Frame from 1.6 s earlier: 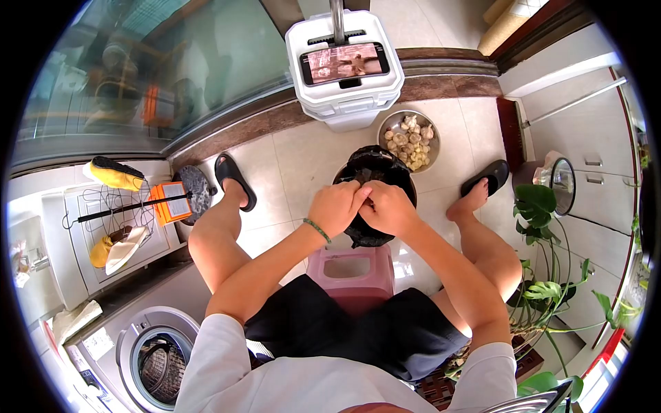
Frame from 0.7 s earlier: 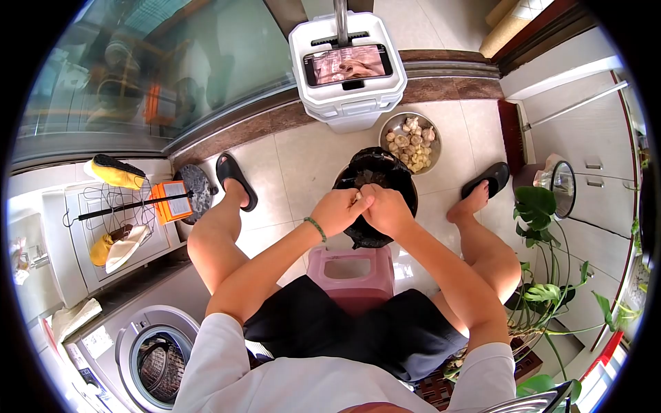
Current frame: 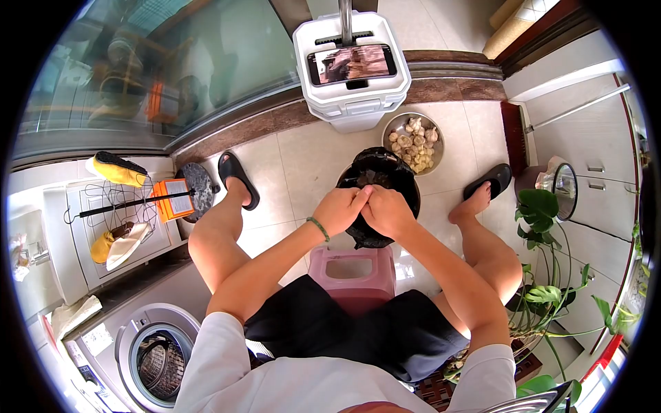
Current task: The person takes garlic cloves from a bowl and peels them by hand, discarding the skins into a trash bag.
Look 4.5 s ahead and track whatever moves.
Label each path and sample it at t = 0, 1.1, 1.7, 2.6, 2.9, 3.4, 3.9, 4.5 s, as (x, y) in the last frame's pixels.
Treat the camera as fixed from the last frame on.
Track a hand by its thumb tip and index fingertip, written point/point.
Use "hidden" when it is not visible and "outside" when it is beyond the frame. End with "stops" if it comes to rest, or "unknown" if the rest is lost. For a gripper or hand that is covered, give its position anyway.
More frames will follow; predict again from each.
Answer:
garlic clove: hidden (366, 188) hidden hidden hidden (317, 172) (319, 166) (311, 160)
left hand: (369, 189)/(360, 207) (367, 176)/(363, 194) outside/(408, 382) outside/(398, 389) outside/(395, 381) (290, 152)/(326, 184) (300, 143)/(321, 181) (294, 134)/(312, 175)
right hand: (365, 202)/(366, 199) (373, 193)/(376, 194) (388, 186)/(398, 190) (393, 183)/(403, 187) (394, 179)/(404, 184) (428, 166)/(433, 160) (452, 177)/(453, 160) (473, 178)/(460, 156)

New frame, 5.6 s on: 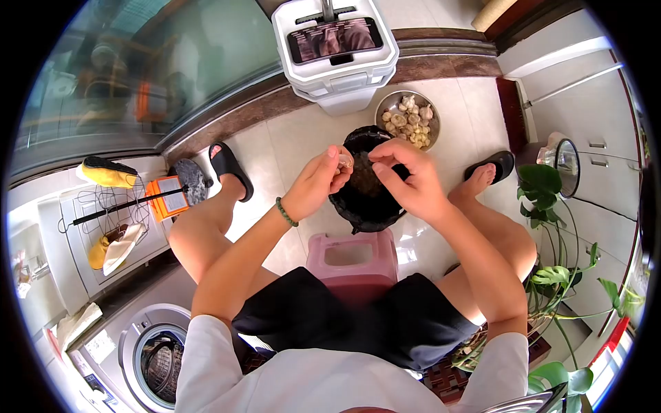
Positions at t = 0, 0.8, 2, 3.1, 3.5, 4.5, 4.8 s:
garlic clove: (344, 160) (364, 176) hidden (353, 166) (351, 168) (350, 168) (350, 161)
left hand: (333, 145)/(351, 172) (361, 168)/(359, 184) (357, 166)/(358, 183) (357, 168)/(353, 184) (354, 170)/(351, 184) (349, 166)/(353, 183) (347, 164)/(353, 179)
right hand: (378, 168)/(375, 158) (369, 185)/(374, 186) (366, 186)/(374, 185) unknown

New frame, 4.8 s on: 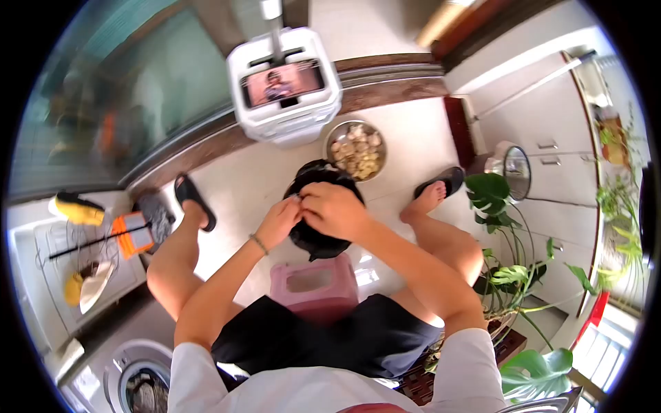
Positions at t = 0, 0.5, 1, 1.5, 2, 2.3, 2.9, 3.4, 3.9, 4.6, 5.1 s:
garlic clove: (299, 197) (307, 200) (309, 199) (311, 200) (315, 207) (301, 200) (304, 206) (307, 200) (305, 204) (311, 197) (312, 197)
left hand: (297, 200)/(303, 213) (305, 199)/(309, 216) (307, 196)/(311, 213) (311, 198)/(313, 217) (313, 205)/(302, 223) (302, 194)/(303, 212) (300, 202)/(302, 213) (306, 202)/(308, 211) (305, 204)/(309, 215) (310, 202)/(317, 197) (312, 202)/(319, 198)
right hand: (308, 213)/(307, 208) (313, 210)/(316, 208) (313, 209)/(318, 209) (315, 210)/(320, 211) (327, 199)/(331, 201) (321, 204)/(327, 204) (312, 215)/(311, 210) (313, 209)/(317, 207) (327, 196)/(331, 196) (321, 200)/(320, 195) (321, 195)/(323, 192)

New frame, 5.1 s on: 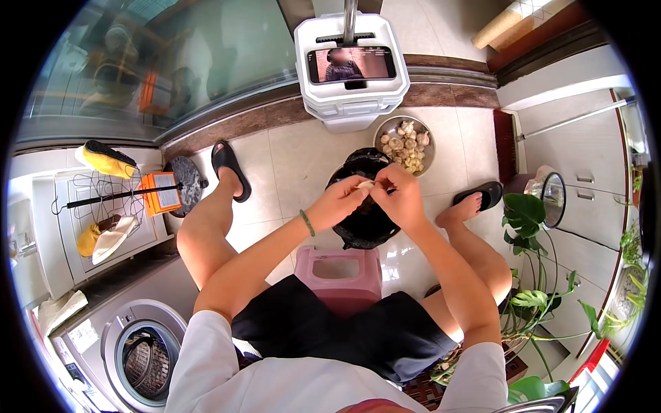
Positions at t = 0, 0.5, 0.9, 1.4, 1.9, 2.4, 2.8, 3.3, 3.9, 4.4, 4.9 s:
garlic clove: (367, 185) (363, 178) (360, 173) (365, 184) (365, 184) (368, 183) (366, 183) (368, 183) (367, 183) (366, 186) (372, 191)
left hand: (366, 189)/(373, 187) (363, 181)/(371, 187) (355, 172)/(368, 180) (365, 180)/(368, 193) (361, 178)/(359, 202) (363, 173)/(362, 197) (360, 173)/(360, 188) (363, 175)/(369, 189) (363, 178)/(366, 192) (368, 187)/(362, 202) (372, 194)/(375, 208)
right hand: (376, 184)/(379, 182) (389, 176)/(391, 176) (372, 188)/(376, 181) (375, 189)/(374, 183) (373, 187)/(374, 181) (377, 184)/(379, 181) (376, 187)/(379, 184) (395, 177)/(396, 175) (377, 190)/(379, 187) (373, 193)/(378, 191) (387, 185)/(390, 186)

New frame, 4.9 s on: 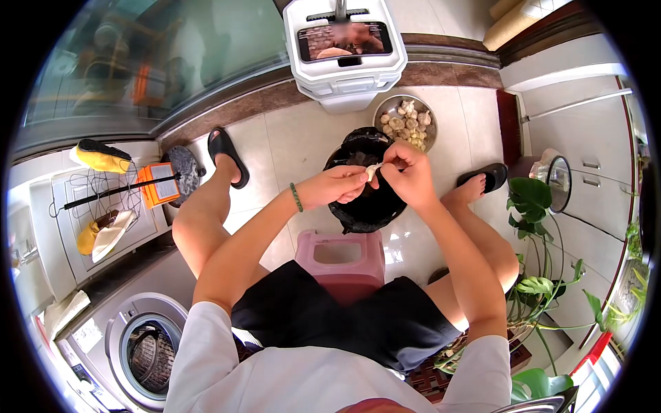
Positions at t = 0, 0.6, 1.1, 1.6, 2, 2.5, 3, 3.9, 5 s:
garlic clove: (371, 171) (366, 176) (367, 169) (361, 157) (358, 154) (364, 157) (371, 163) (371, 170) (364, 172)
left hand: (370, 175)/(374, 190) (364, 170)/(367, 192) (365, 167)/(366, 187) (357, 153)/(367, 174) (354, 149)/(371, 160) (361, 153)/(355, 171) (366, 159)/(358, 181) (367, 164)/(373, 189) (361, 170)/(363, 190)
right hand: (387, 165)/(390, 167) (372, 168)/(377, 176) (376, 169)/(382, 176) (384, 166)/(387, 168) (380, 175)/(382, 171) (373, 169)/(375, 165) (385, 159)/(390, 159) (382, 165)/(383, 169) (374, 169)/(375, 178)

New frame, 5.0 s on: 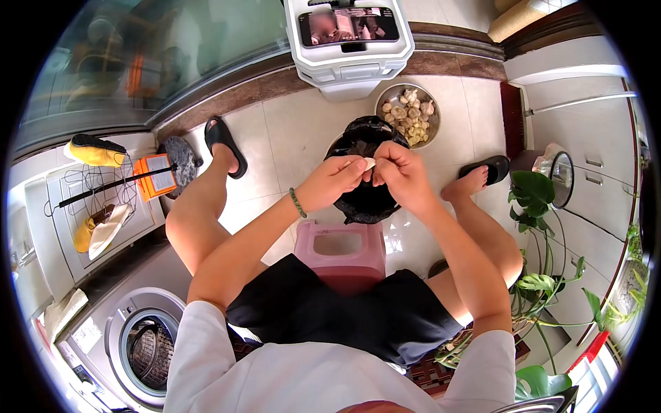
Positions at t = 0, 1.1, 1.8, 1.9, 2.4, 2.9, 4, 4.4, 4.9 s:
garlic clove: (369, 163) (349, 141) (362, 162) (361, 162) (362, 161) (366, 161) (367, 158) (365, 161) (380, 149)
left hand: (366, 161)/(367, 181) (342, 134)/(360, 162) (360, 156)/(364, 179) (361, 159)/(361, 181) (359, 157)/(345, 177) (365, 156)/(365, 178) (362, 154)/(348, 173) (362, 158)/(345, 175) (365, 152)/(367, 176)
right hand: (379, 160)/(380, 169) (373, 165)/(375, 162) (370, 174)/(370, 166) (371, 174)/(370, 166) (381, 157)/(383, 151) (380, 163)/(375, 154) (380, 159)/(377, 155) (384, 157)/(381, 152) (389, 154)/(383, 145)

